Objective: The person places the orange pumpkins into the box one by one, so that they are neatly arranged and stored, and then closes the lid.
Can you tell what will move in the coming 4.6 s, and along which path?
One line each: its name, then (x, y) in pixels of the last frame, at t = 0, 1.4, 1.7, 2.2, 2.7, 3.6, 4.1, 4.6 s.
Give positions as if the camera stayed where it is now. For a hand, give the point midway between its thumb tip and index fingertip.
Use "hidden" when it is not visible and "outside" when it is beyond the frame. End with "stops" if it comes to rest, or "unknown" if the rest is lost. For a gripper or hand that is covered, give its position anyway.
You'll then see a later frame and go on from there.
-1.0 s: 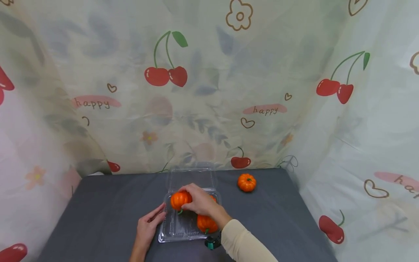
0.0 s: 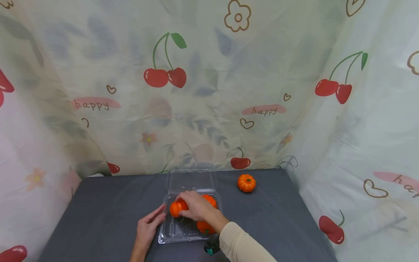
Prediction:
right hand: (179, 204) (182, 207) (181, 208) (181, 204) (186, 198) (201, 190) (213, 186) (226, 182)

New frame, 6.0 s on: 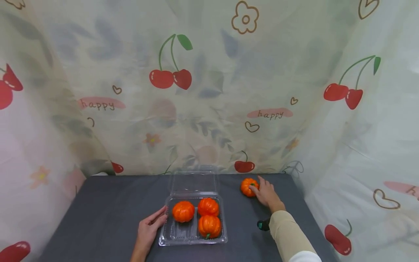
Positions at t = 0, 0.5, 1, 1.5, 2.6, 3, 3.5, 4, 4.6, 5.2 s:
small orange pumpkin: (249, 187) (249, 188) (245, 187) (242, 183) (232, 179) (226, 177) (216, 182) (203, 193) (191, 208) (183, 223)
right hand: (253, 179) (251, 182) (246, 180) (243, 174) (231, 174) (226, 175) (217, 182) (205, 192) (194, 206) (186, 219)

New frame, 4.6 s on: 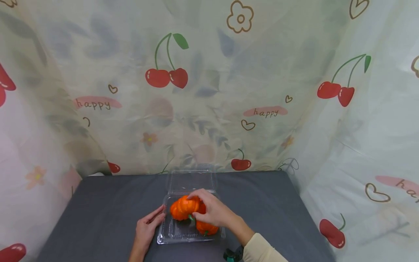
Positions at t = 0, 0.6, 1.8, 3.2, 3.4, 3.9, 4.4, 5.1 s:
small orange pumpkin: (189, 206) (181, 220) (177, 224) stops
right hand: (191, 204) (184, 217) (180, 222) (179, 222) (178, 221) (181, 217) (194, 202) (213, 189)

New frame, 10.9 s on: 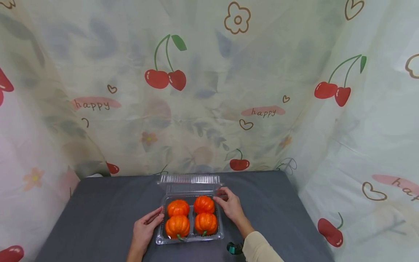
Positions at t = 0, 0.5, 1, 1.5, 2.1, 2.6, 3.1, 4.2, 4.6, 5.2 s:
small orange pumpkin: (178, 208) (178, 208) (178, 208) (178, 208) (178, 208) (178, 208) (178, 208) (184, 191) stops
small orange pumpkin: (177, 227) (177, 227) (177, 227) (177, 227) (177, 227) (177, 227) (177, 227) (183, 207) stops
clear plastic clamshell box: (191, 213) (190, 215) (190, 215) (190, 216) (190, 217) (189, 217) (189, 215) (194, 199) stops
left hand: (165, 207) (165, 207) (164, 208) (164, 207) (164, 207) (162, 206) (163, 203) (169, 210) (170, 214) (170, 214)
right hand: (215, 192) (219, 191) (219, 191) (216, 193) (216, 195) (217, 198) (218, 200) (221, 189) (222, 193) (221, 213)

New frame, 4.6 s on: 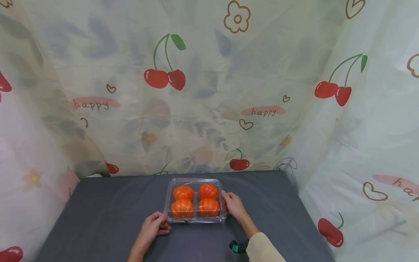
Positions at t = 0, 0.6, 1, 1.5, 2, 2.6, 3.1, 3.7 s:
right hand: (222, 193) (221, 213) (217, 214) (219, 210) stops

